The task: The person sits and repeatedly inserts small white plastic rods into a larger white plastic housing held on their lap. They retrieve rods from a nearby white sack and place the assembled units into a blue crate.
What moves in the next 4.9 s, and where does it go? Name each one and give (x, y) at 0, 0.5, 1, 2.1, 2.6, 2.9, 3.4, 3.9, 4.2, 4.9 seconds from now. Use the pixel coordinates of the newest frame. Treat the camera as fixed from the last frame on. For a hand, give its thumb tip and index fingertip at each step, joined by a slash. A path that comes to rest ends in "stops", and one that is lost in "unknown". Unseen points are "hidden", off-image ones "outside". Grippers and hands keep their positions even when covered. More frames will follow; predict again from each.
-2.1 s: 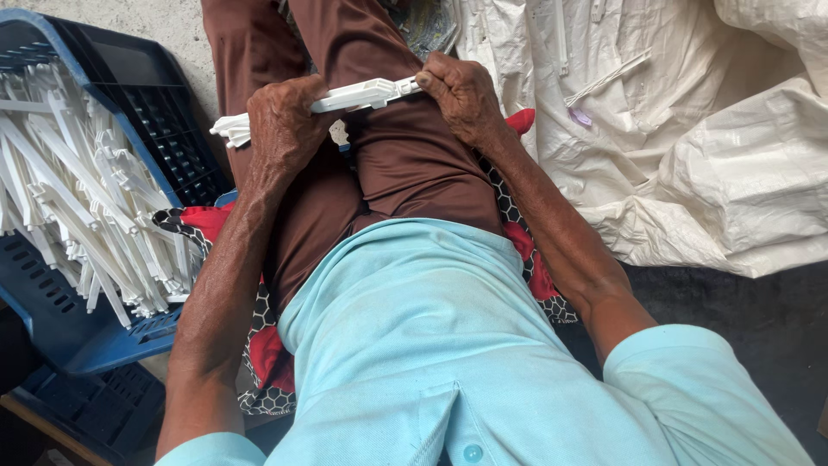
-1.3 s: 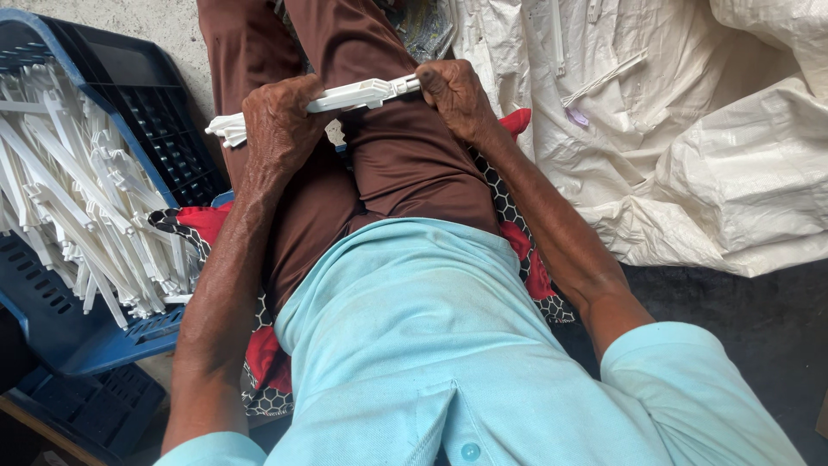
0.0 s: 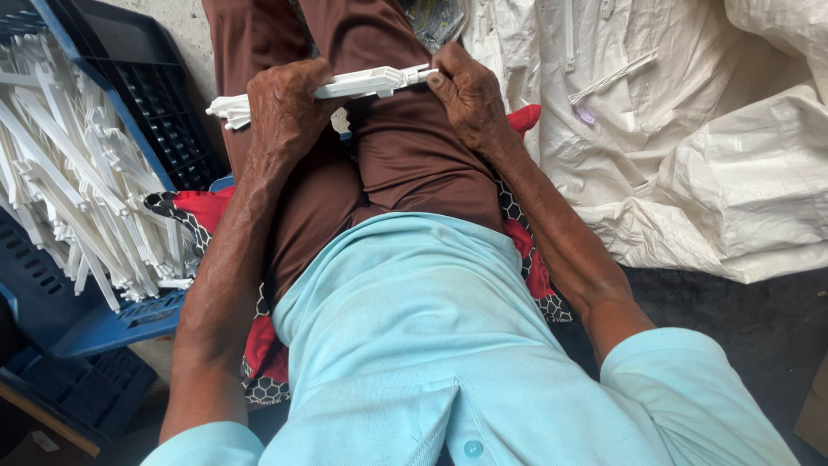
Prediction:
left hand: (350, 91)/(320, 95) (352, 93)/(320, 97) (352, 93)/(317, 100) (351, 91)/(322, 92) (348, 87)/(320, 93) (350, 88)/(322, 91) (349, 91)/(322, 94) (351, 90)/(323, 91) (346, 88)/(323, 91) (322, 91)/(315, 90)
right hand: (436, 75)/(445, 82) (433, 78)/(443, 85) (433, 78)/(443, 86) (421, 69)/(443, 84) (422, 71)/(439, 77) (417, 55)/(450, 83) (415, 57)/(444, 93) (416, 59)/(437, 82) (419, 56)/(443, 81) (421, 60)/(426, 86)

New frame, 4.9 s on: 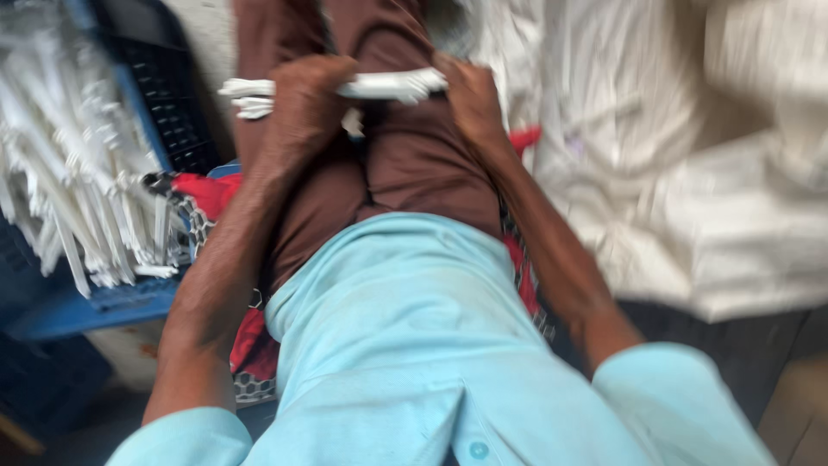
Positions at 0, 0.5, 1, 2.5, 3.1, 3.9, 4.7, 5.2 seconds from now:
bundle of white plastic housings: (334, 88) (146, 109) hidden hidden hidden hidden hidden hidden
long white plastic housing: hidden hidden (66, 130) (331, 77) (329, 80) (332, 71) stops
thin gray metal tool: hidden (537, 53) (492, 79) hidden hidden hidden hidden hidden
left hand: (355, 81)/(348, 79) (151, 83)/(124, 83) (79, 119)/(50, 116) (361, 65)/(333, 75) (359, 72)/(332, 75) (367, 66)/(337, 68) stops
right hand: (449, 70)/(448, 96) (510, 66)/(509, 53) (506, 69)/(495, 55) (444, 64)/(446, 56) (444, 52)/(440, 79) (442, 56)/(448, 76) (450, 54)/(455, 83) (447, 60)/(452, 77)

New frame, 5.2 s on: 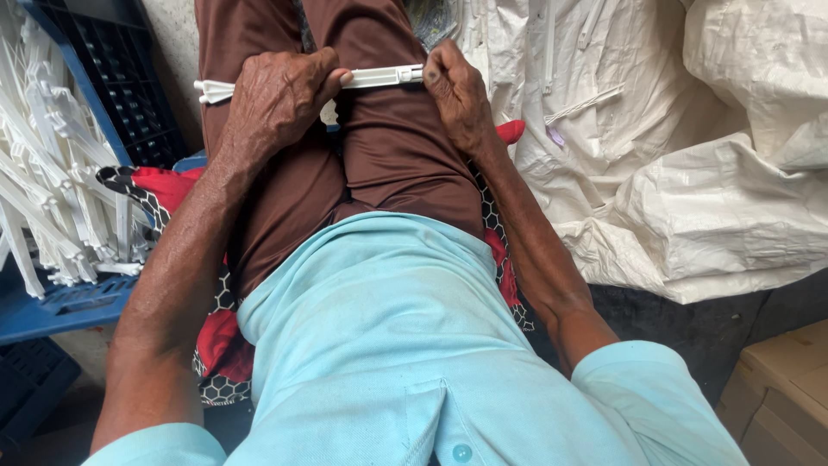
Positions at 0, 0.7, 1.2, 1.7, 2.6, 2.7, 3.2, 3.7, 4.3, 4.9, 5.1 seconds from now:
long white plastic housing: (312, 82) (307, 83) (307, 82) (306, 81) (307, 82) (303, 82) (303, 85) (301, 84) stops
right hand: (431, 65)/(436, 82) (426, 68)/(434, 83) (428, 72)/(437, 84) (429, 74)/(438, 89) (435, 72)/(438, 85) (426, 73)/(438, 90) (423, 72)/(434, 88) (422, 68)/(435, 89) (417, 60)/(430, 87) (419, 51)/(433, 82) (422, 62)/(430, 79)

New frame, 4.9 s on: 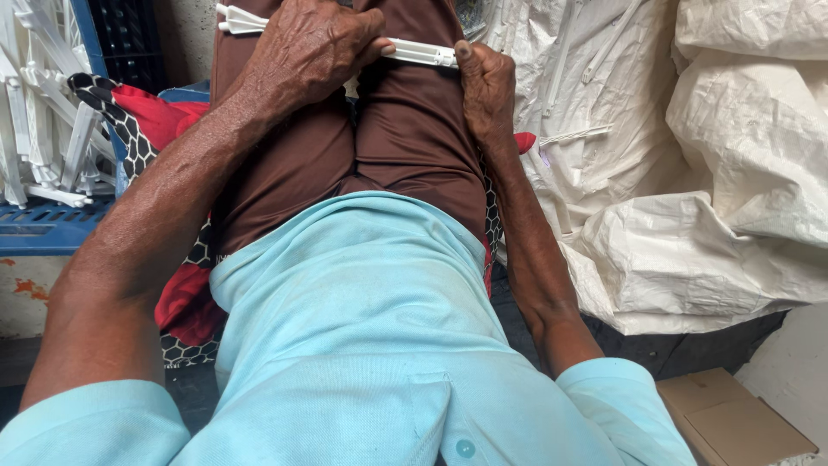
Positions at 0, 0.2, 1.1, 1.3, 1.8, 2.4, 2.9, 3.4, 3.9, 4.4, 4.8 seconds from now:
long white plastic housing: (338, 38) (340, 39) (339, 46) outside hidden hidden hidden hidden hidden hidden hidden
thin gray metal tool: hidden hidden hidden (541, 62) hidden hidden outside outside outside hidden hidden
left hand: (393, 46)/(358, 43) (394, 46)/(354, 44) (344, 38)/(347, 19) outside outside outside outside outside outside outside outside
right hand: (468, 45)/(469, 80) (472, 55)/(470, 76) (510, 74)/(520, 62) (537, 76)/(520, 96) (472, 55)/(470, 53) (379, 17)/(376, 11) outside outside outside (495, 67)/(485, 80) (504, 159)/(503, 159)

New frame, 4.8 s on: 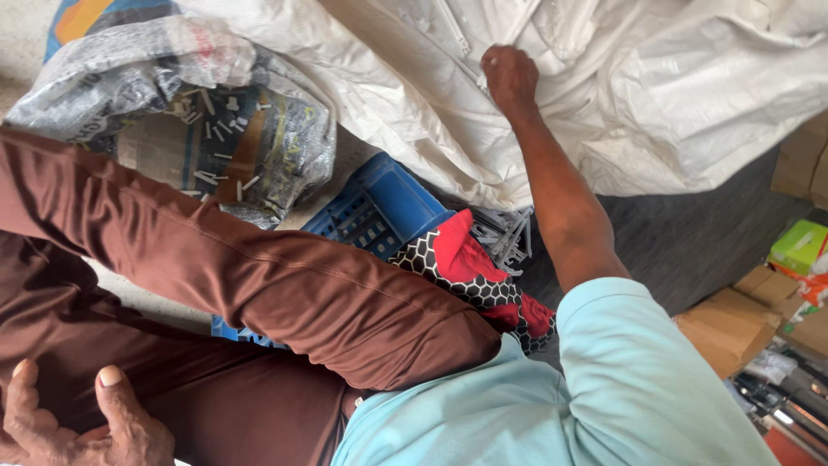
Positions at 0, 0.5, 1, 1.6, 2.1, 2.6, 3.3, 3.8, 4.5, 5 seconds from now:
bundle of white plastic housings: (450, 21) (450, 21) (443, 19) (619, 227) outside outside outside outside outside outside
left hand: (101, 380)/(28, 384) (107, 385)/(38, 387) (121, 380)/(54, 382) (133, 419)/(25, 456) (341, 449)/(330, 447) (330, 453)/(306, 442) outside outside (284, 428)/(252, 449) (245, 409)/(225, 430)
right hand: (486, 61)/(486, 62) (452, 76)/(456, 60) (463, 68)/(473, 53) (497, 126)/(493, 75) (359, 379)/(356, 334) (396, 382)/(366, 348) outside outside (309, 373)/(294, 360) (397, 349)/(388, 319)

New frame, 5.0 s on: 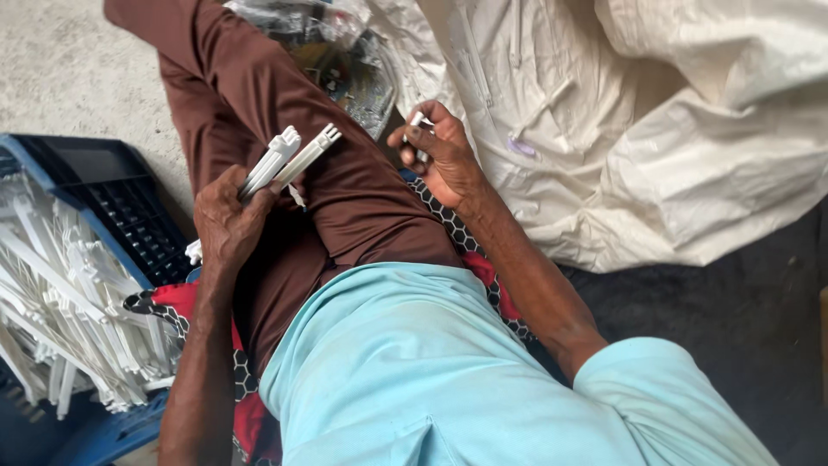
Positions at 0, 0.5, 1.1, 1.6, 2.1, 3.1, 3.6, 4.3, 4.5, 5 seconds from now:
thin gray metal tool: hidden (375, 125) (391, 163) hidden hidden hidden hidden (363, 111) hidden hidden
small white plastic rod: (418, 122) (390, 124) (362, 136) (348, 144) (354, 143) (349, 147) hidden hidden hidden hidden
left hand: (274, 187)/(249, 199) (283, 187)/(265, 198) (287, 184)/(268, 191) stops
right hand: (411, 129)/(412, 117) (397, 126)/(388, 110) (370, 134)/(372, 123) (354, 138)/(359, 134) (364, 128)/(371, 139) (356, 136)/(373, 149) (355, 134)/(374, 148) (354, 144)/(373, 149) (352, 135)/(380, 152) (355, 137)/(382, 149)

